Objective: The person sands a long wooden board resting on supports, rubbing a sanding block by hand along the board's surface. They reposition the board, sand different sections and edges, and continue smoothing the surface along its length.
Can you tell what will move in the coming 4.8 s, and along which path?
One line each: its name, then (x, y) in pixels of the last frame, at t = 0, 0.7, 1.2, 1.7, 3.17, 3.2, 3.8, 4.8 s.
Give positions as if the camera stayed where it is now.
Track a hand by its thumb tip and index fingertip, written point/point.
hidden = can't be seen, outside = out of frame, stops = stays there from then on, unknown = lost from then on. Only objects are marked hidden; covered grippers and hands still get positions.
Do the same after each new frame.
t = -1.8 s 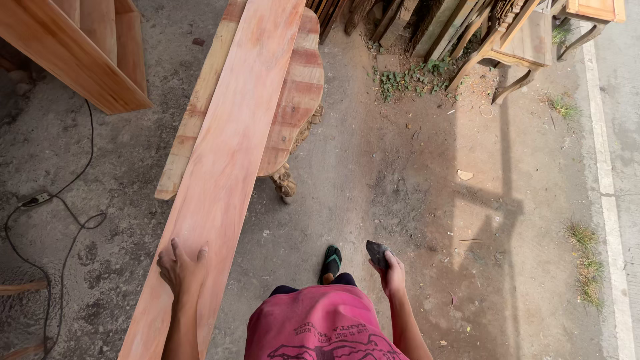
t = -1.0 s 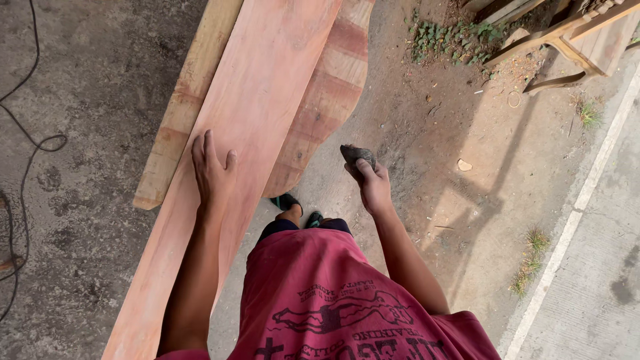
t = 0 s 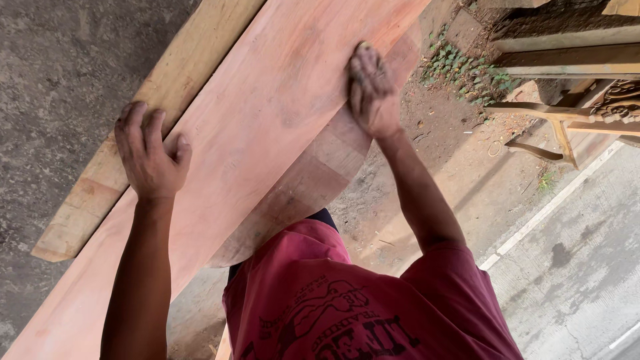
folded sandpaper pad: (364, 58) (404, 22) outside (376, 17) (311, 61) (323, 44) (285, 110) (333, 71)
left hand: (182, 135)/(161, 114) (181, 137)/(160, 116) (178, 135)/(157, 116) (177, 141)/(158, 142) (177, 146)/(157, 147) (177, 145)/(157, 147) (178, 146)/(156, 143) (167, 149)/(154, 145)
right hand: (353, 82)/(347, 61) (400, 35)/(394, 15) outside (373, 30)/(377, 3) (296, 93)/(295, 69) (301, 82)/(303, 55) (291, 105)/(282, 76) (314, 86)/(322, 97)

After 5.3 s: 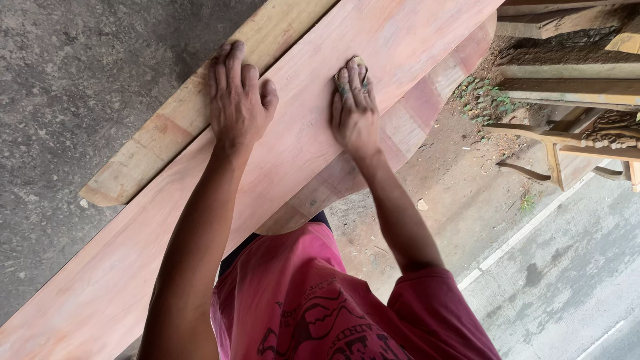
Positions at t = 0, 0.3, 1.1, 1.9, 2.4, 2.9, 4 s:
folded sandpaper pad: (352, 74) (336, 73) (349, 68) (396, 29) (380, 53) (409, 25) (405, 24)
right hand: (356, 71)/(354, 49) (337, 87)/(337, 58) (348, 79)/(350, 54) (380, 50)/(386, 16) (370, 65)/(379, 48) (387, 49)/(391, 28) (389, 42)/(393, 23)

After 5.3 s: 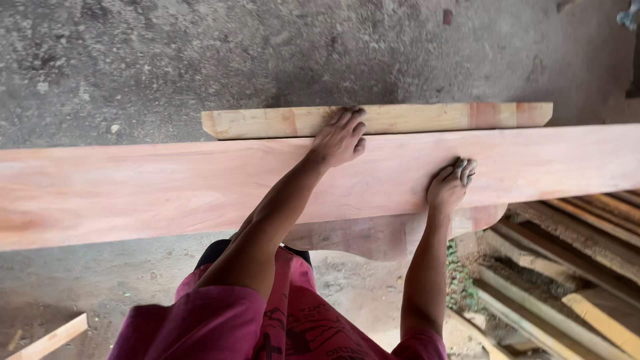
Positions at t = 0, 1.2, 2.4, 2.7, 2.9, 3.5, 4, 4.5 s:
folded sandpaper pad: (464, 169) hidden outside outside outside outside outside outside
long pinkish wooden board: (435, 171) (435, 171) (435, 171) (435, 171) (435, 171) (435, 171) (435, 171) (203, 194)
left hand: (363, 139)/(358, 127) outside outside outside outside outside outside outside
right hand: (453, 164)/(464, 156) (399, 150)/(415, 152) outside outside outside outside outside outside

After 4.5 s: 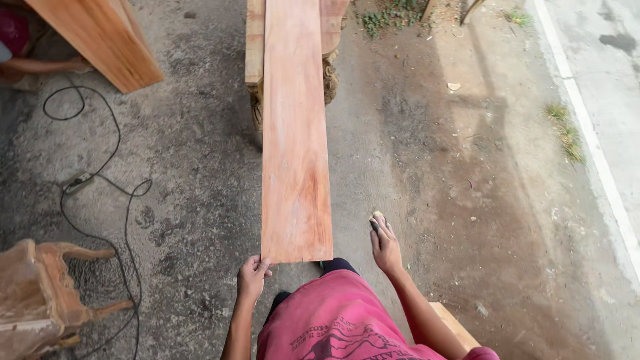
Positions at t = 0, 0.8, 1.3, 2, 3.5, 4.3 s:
folded sandpaper pad: (378, 220) (386, 236) (470, 215) (429, 116) (397, 27) (349, 9)
long pinkish wooden board: (292, 15) (292, 13) outside stops
left hand: (268, 255)/(270, 254) (237, 249)/(240, 252) (244, 255)/(227, 250) (415, 113)/(422, 117) (382, 32)/(383, 35) (332, 21)/(331, 23)
right hand: (374, 232)/(373, 218) (391, 262)/(386, 242) (473, 226)/(469, 215) (433, 130)/(429, 115) (408, 23)/(397, 21) outside/(339, 7)

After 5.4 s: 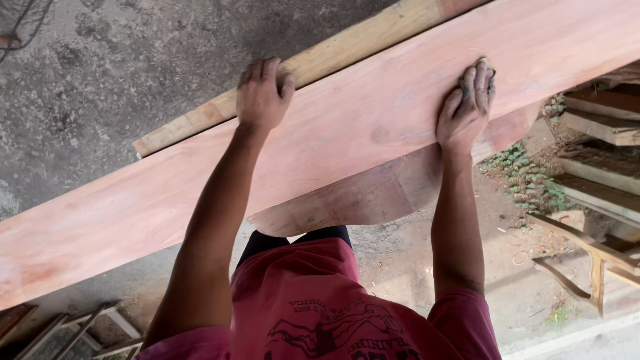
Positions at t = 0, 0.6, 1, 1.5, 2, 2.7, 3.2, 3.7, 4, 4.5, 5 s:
folded sandpaper pad: (480, 76) (452, 75) (461, 77) (466, 82) (465, 84) (466, 83) (376, 119) (435, 85) (427, 92) (409, 95) (428, 88)
right hand: (461, 90)/(473, 67) (428, 85)/(439, 69) (444, 85)/(456, 69) (449, 86)/(463, 68) (447, 87)/(469, 68) (449, 86)/(464, 70) (369, 125)/(376, 111) (409, 101)/(422, 85) (400, 107)/(413, 90) (396, 101)/(408, 83) (404, 97)/(418, 80)

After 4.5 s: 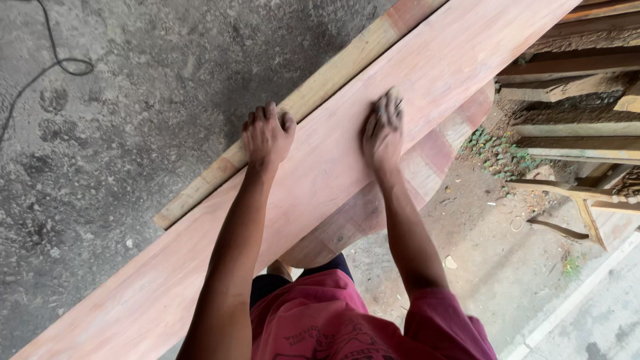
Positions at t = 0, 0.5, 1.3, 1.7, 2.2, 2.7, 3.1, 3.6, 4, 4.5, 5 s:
folded sandpaper pad: (389, 103) (403, 93) (399, 112) (387, 136) (373, 111) (401, 64) (391, 62) (353, 100) (339, 145) (371, 152) (433, 99)
left hand: (284, 113)/(271, 109) (284, 113)/(272, 109) (285, 115)/(270, 107) (285, 116)/(271, 109) (284, 116)/(270, 108) (288, 114)/(264, 94) (280, 113)/(255, 93) (280, 115)/(260, 99) (280, 115)/(262, 99) (279, 114)/(264, 101) (278, 113)/(267, 112)
right hand: (380, 110)/(384, 93) (385, 105)/(391, 89) (390, 122)/(395, 105) (388, 137)/(393, 118) (371, 115)/(370, 99) (370, 81)/(372, 66) (362, 90)/(364, 76) (357, 95)/(359, 78) (349, 148)/(348, 129) (374, 155)/(372, 139) (409, 115)/(414, 100)

